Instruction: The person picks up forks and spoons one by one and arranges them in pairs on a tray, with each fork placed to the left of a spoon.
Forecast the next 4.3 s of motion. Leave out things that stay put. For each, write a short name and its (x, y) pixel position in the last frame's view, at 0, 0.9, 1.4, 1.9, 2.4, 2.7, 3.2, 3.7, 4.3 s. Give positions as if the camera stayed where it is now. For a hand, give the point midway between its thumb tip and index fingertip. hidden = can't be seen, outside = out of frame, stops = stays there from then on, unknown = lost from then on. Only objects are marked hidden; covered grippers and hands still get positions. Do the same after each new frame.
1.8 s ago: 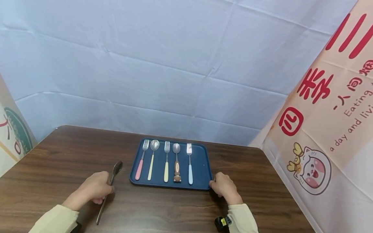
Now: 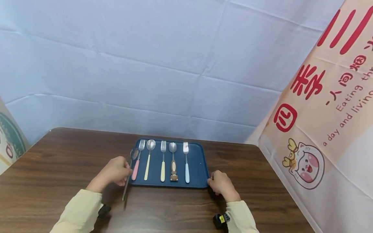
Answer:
long all-metal spoon: (129, 175) (155, 171) (164, 169) (174, 168) (185, 165) (187, 166) (194, 166) stops
left hand: (134, 174) (158, 170) (167, 169) (177, 167) (188, 163) (192, 163) (198, 163) (198, 161) (199, 158)

